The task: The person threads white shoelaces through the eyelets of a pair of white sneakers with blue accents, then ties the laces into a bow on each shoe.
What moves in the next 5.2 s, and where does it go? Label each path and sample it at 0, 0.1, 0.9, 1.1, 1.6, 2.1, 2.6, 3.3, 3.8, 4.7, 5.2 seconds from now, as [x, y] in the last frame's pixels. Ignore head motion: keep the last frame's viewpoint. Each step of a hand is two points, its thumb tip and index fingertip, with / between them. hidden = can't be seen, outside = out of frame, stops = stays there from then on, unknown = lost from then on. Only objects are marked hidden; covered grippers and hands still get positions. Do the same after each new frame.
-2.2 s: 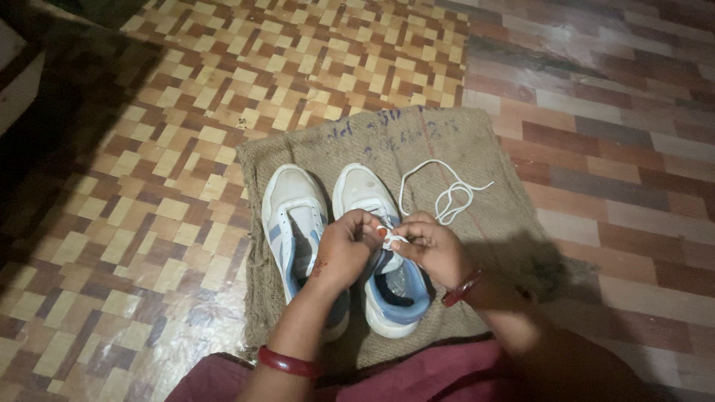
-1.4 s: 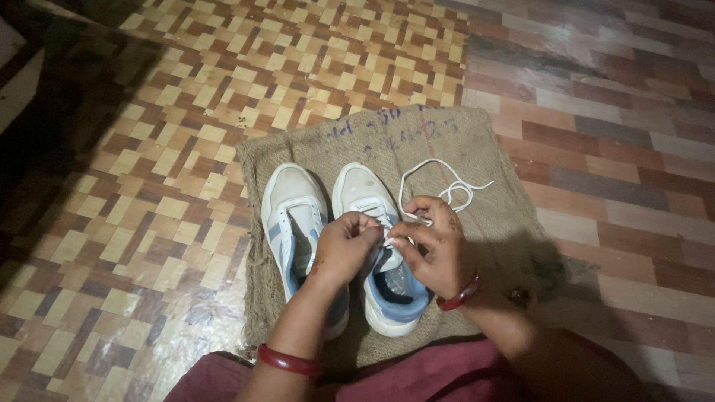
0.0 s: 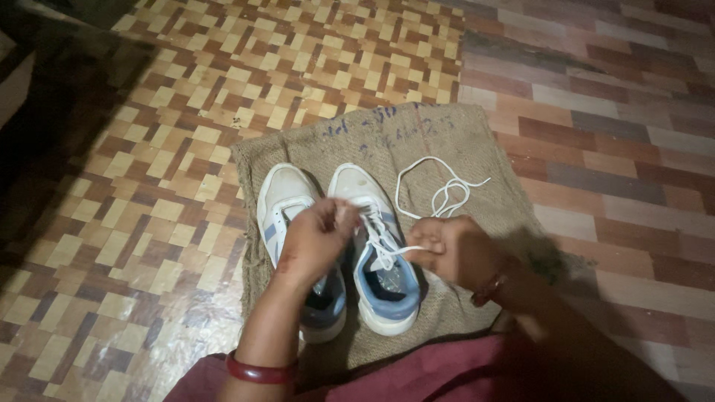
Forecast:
white sneaker with blue accents: [374, 248] [374, 248] [374, 248] [374, 248] [374, 248] [374, 248] [374, 248] [374, 248] [375, 247] [427, 213] [436, 216]
white shoelace: [444, 192] [444, 192] [444, 192] [444, 192] [444, 192] [444, 192] [435, 205] [383, 249] [250, 210] [272, 212] [269, 210]
white shoelace: [383, 242] [373, 227] [376, 248] [376, 246] [373, 247] [371, 247] [374, 238] [374, 238] [374, 238] [435, 205] [443, 205]
left hand: [358, 215]/[357, 214] [344, 195]/[333, 158] [358, 230]/[365, 217] [357, 232]/[360, 226] [353, 223]/[351, 221] [351, 226]/[350, 223] [330, 212]/[325, 211] [384, 226]/[390, 197] [236, 171]/[237, 166] [260, 174]/[262, 169] [256, 174]/[258, 168]
right hand: [408, 260]/[405, 243] [399, 255]/[390, 239] [392, 268]/[388, 242] [394, 270]/[392, 235] [386, 260]/[387, 246] [390, 267]/[388, 254] [446, 226]/[431, 204] [384, 265]/[375, 241] [397, 271]/[409, 253] [455, 228]/[453, 210] [357, 262]/[366, 252]

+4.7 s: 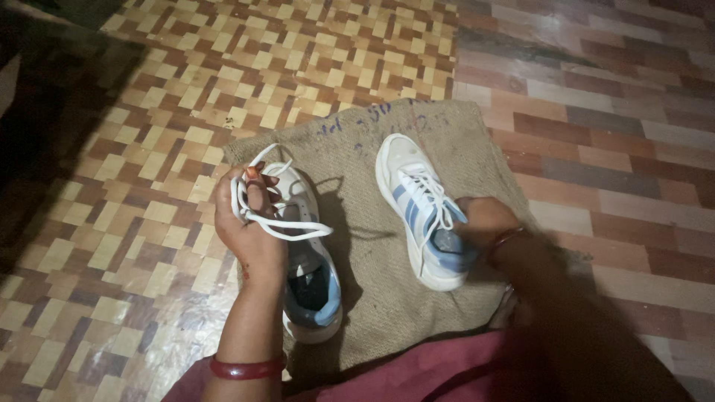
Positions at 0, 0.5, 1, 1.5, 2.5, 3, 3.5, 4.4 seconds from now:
white sneaker with blue accents: [306, 252] [306, 252] [301, 252] [346, 248] [350, 256] stops
white shoelace: [264, 212] [260, 211] [256, 214] [256, 211] [351, 261] [387, 282] [367, 213] [377, 208]
left hand: [251, 173]/[254, 168] [248, 173]/[250, 167] [244, 172]/[246, 165] [248, 170]/[248, 163] [349, 235]/[347, 223] [401, 276]/[396, 248] [284, 220]/[283, 212] [272, 212]/[268, 211]
right hand: [453, 226]/[451, 208] [353, 263]/[363, 251] [330, 266]/[339, 255] [372, 261]/[384, 243] [396, 256]/[391, 224] [404, 271]/[394, 240] [487, 187]/[474, 188] [513, 182]/[519, 137]

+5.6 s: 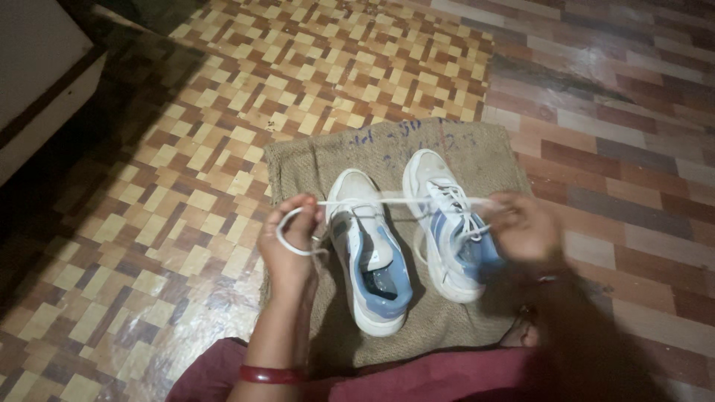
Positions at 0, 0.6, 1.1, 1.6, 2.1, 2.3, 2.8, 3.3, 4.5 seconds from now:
white shoelace: [397, 201] [434, 206] [449, 218] [402, 223] [393, 214] [394, 214] [403, 218] stops
left hand: [311, 206]/[309, 201] [293, 207]/[288, 202] [306, 208]/[300, 201] [350, 216]/[351, 206] [393, 242]/[399, 235] [398, 244]/[402, 239] [385, 242]/[379, 214] [379, 224]/[379, 213] [394, 240]/[379, 198]
right hand: [495, 217]/[492, 203] [585, 178]/[574, 196] [615, 172]/[618, 143] [470, 208]/[467, 186] [388, 291]/[373, 284] [381, 297]/[371, 291] [432, 226]/[434, 217] [430, 229]/[430, 220] [406, 242]/[407, 229]

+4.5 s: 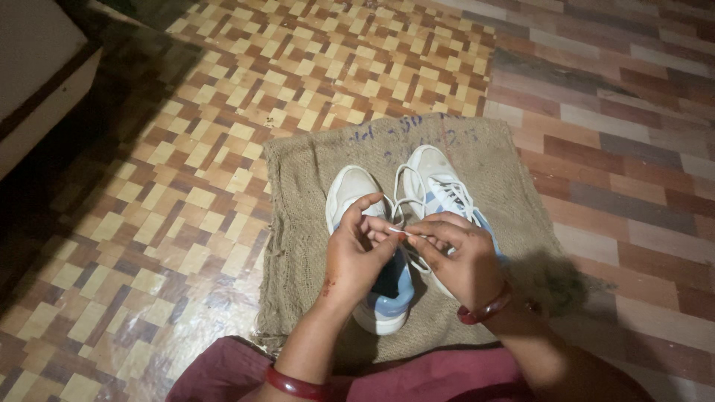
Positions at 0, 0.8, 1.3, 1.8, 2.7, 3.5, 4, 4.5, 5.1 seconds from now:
white sneaker with blue accents: [374, 251] [374, 251] [368, 250] [369, 250] [367, 250] [365, 250] [363, 250] [362, 250] [360, 234]
white shoelace: [403, 218] [405, 220] [406, 212] [407, 213] [408, 209] [405, 211] [353, 230] [289, 222] [397, 248]
left hand: [396, 238]/[381, 197] [363, 220]/[344, 186] [371, 263]/[347, 258] [356, 249]/[351, 259] [357, 257]/[355, 260] [350, 244]/[349, 246] [306, 214]/[307, 215] [170, 212]/[166, 213] [378, 260]/[384, 255]
right hand: [409, 241]/[410, 227] [414, 243]/[416, 232] [392, 256]/[391, 248] [380, 251]/[380, 244] [373, 253]/[374, 246] [370, 243]/[370, 231] [362, 256]/[365, 235] [369, 245]/[374, 223] [415, 264]/[417, 253]

